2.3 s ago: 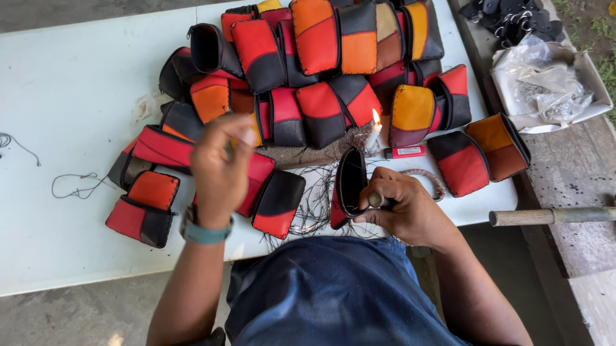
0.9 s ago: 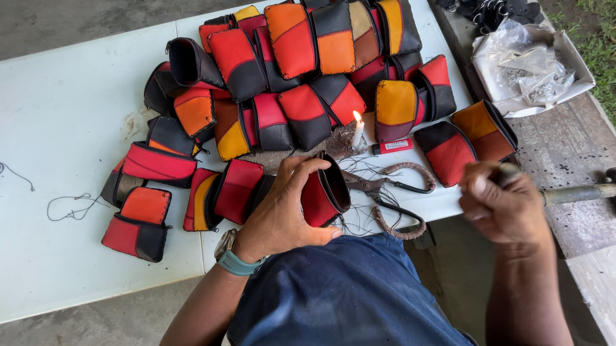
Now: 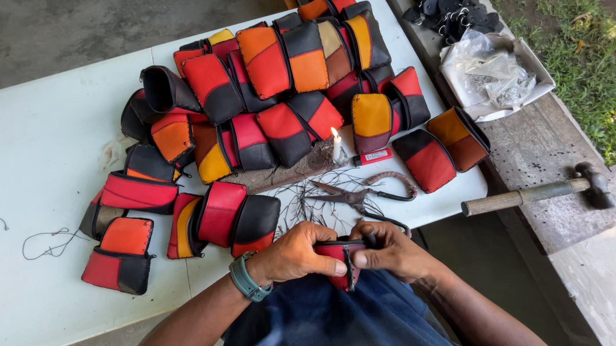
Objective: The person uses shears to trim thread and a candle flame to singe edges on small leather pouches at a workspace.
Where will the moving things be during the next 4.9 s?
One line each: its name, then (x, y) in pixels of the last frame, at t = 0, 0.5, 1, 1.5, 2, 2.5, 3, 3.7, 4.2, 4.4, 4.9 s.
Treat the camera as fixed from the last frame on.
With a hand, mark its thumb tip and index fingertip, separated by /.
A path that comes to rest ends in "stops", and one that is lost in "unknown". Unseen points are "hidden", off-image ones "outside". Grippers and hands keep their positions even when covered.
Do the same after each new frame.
red, maroon and black leather pouch: (339, 262) (336, 262) (333, 252) (339, 233) (333, 233) (339, 253) (321, 260) (285, 245) (286, 239) (290, 236) (290, 235)
shears with wrapped handles: (358, 198) (358, 198) (358, 198) (358, 198) (358, 198) (358, 198) (358, 198) (369, 221) (366, 239) stops
awl with round handle: (370, 237) (361, 240) (377, 229) (405, 229) (393, 221) (368, 197) (394, 214) (396, 230) (380, 239) stops
left hand: (341, 271)/(336, 266) (335, 266)/(334, 261) (336, 243)/(320, 247) (335, 229)/(328, 218) (325, 240)/(328, 231) (320, 254)/(347, 243) (304, 257)/(333, 237) (273, 243)/(294, 205) (277, 237)/(308, 199) (285, 235)/(312, 196) (285, 231)/(314, 193)
right hand: (359, 261)/(355, 254) (351, 261)/(348, 252) (344, 245)/(358, 241) (352, 229)/(375, 230) (362, 237)/(361, 238) (343, 211)/(348, 211) (389, 233)/(396, 197) (384, 250)/(389, 241) (366, 266)/(370, 247) (361, 264)/(366, 244) (359, 260)/(363, 246)

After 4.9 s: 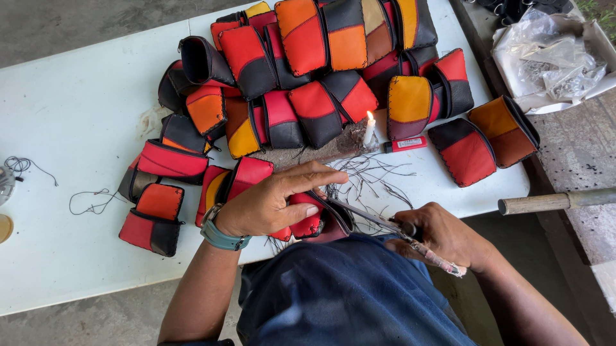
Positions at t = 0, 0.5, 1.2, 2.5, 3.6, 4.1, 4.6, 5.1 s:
red, maroon and black leather pouch: (318, 218) (328, 238) (342, 233) (354, 173) (351, 142) stops
shears with wrapped handles: (395, 228) (411, 200) (433, 183) stops
awl with round handle: (410, 229) (426, 201) (408, 221) (420, 180) (410, 155) (408, 154) stops
left hand: (313, 214)/(346, 178) (324, 229)/(330, 214) (341, 219)/(336, 217) (349, 149)/(345, 147) (352, 120)/(346, 113) stops
right hand: (387, 250)/(392, 236) (419, 215)/(430, 201) (376, 243)/(370, 212) (385, 177)/(390, 169) (376, 153)/(383, 153) (376, 149)/(382, 148) stops

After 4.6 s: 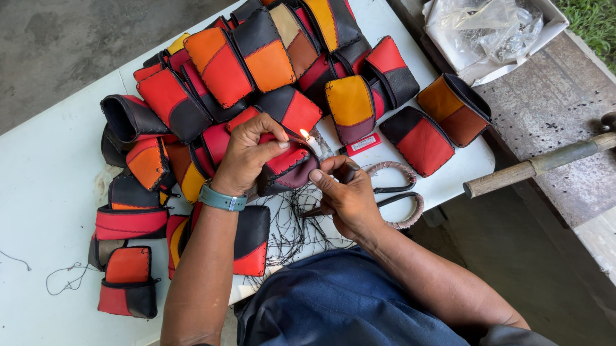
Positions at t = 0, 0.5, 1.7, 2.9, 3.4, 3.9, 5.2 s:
red, maroon and black leather pouch: (288, 168) (288, 168) (285, 200) (282, 273) (297, 246) (294, 275) (311, 286)
awl with round handle: (347, 171) (347, 171) (355, 169) hidden (380, 266) (370, 304) (370, 323)
left hand: (285, 145)/(280, 142) (285, 146)/(278, 144) (280, 185)/(271, 186) (282, 261)/(277, 266) (275, 258)/(275, 261) (293, 264)/(288, 261) (306, 277)/(308, 266)
right hand: (316, 174)/(324, 169) (314, 174)/(323, 169) (362, 191)/(345, 166) (329, 286)/(297, 257) (348, 261)/(339, 233) (335, 296)/(328, 275) (324, 310)/(331, 292)

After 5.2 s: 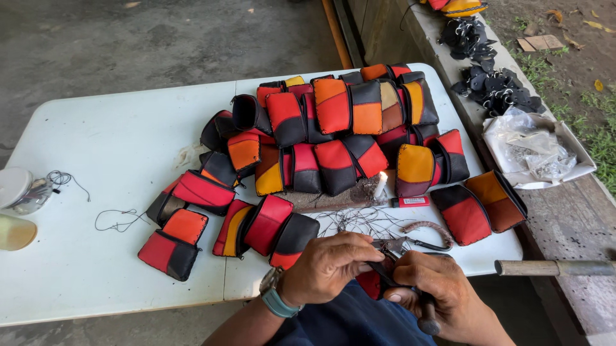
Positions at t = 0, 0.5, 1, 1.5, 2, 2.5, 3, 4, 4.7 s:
red, maroon and black leather pouch: (377, 275) (385, 303) (410, 260) (409, 252) (383, 237) (388, 234) (400, 232) (388, 243) (386, 238)
awl with round handle: (427, 313) (447, 315) (486, 289) (482, 287) (436, 289) (446, 284) (458, 285) (427, 294) (433, 279)
left hand: (372, 268)/(381, 256) (355, 313)/(369, 289) outside outside/(326, 340) outside outside outside (393, 217)/(400, 194) (358, 241)/(345, 201)
right hand: (385, 297)/(395, 283) (405, 305)/(410, 295) (436, 267)/(438, 260) (431, 262)/(429, 251) (396, 257)/(401, 245) (403, 253)/(411, 239) (414, 249)/(420, 237) (389, 270)/(389, 254) (397, 251)/(401, 242)

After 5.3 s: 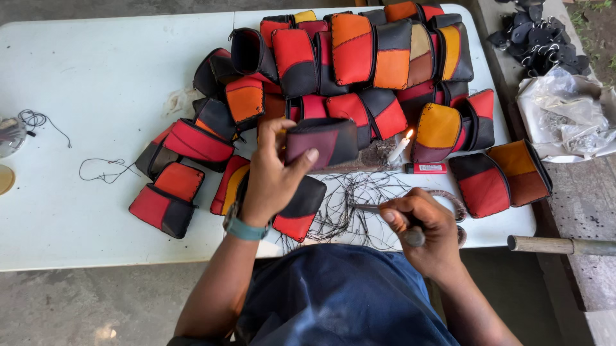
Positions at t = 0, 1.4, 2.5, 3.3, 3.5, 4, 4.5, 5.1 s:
red, maroon and black leather pouch: (321, 143) (301, 107) stops
black and red leather pouch: (301, 207) (345, 205) (410, 232) (380, 261) (379, 267) (394, 254) (433, 227) (436, 200)
awl with round handle: (413, 234) (361, 248) (430, 225) (395, 235) (396, 240) (411, 241) (459, 231) (515, 213)
left hand: (314, 152)/(292, 127) (304, 165)/(304, 160) (389, 261)/(387, 197) (355, 258)/(357, 254) (361, 266)/(349, 260) (365, 241)/(352, 244) (392, 214)/(397, 202) (382, 215)/(401, 215)
right hand: (381, 214)/(386, 211) (344, 251)/(359, 229) (403, 242)/(403, 239) (379, 255)/(378, 249) (376, 265)/(380, 255) (381, 244)/(398, 244) (412, 215)/(432, 221) (472, 203)/(463, 200)

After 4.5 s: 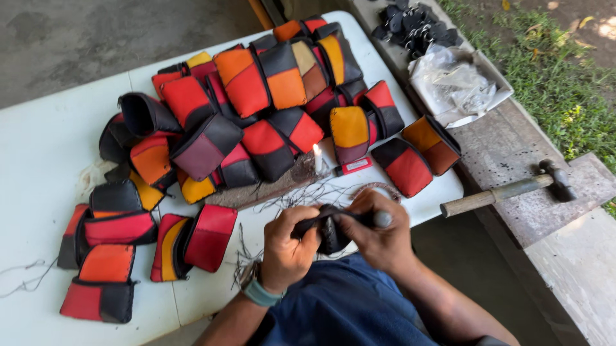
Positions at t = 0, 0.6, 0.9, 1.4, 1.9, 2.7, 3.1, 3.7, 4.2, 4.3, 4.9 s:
black and red leather pouch: (325, 231) (319, 209) (312, 203) (311, 203) (313, 202) (321, 224) (308, 239) (293, 244) stops
shears with wrapped handles: (371, 192) (371, 192) (371, 192) (371, 192) (371, 192) (371, 192) (351, 214) (361, 226) (375, 232) (374, 233) (369, 237)
awl with round handle: (379, 219) (415, 189) (380, 217) (379, 210) (366, 217) (368, 203) (379, 209) (384, 226) (388, 233) (386, 234) (382, 237)
left hand: (318, 223)/(314, 211) (307, 227)/(317, 223) (307, 232)/(317, 226) (299, 227)/(310, 226) (301, 220)/(313, 215) (307, 228)/(319, 220) (296, 236)/(325, 216) (278, 239)/(308, 210) (280, 241)/(307, 206) (281, 241)/(308, 204) (283, 239)/(311, 202)
right hand: (337, 217)/(355, 217) (379, 191)/(373, 190) (347, 243)/(348, 210) (348, 210)/(351, 204) (352, 220)/(347, 207) (347, 213)/(342, 207) (369, 215)/(363, 197) (378, 241)/(384, 221) (373, 259)/(381, 238) (372, 261)/(375, 240) (365, 259)/(375, 245)

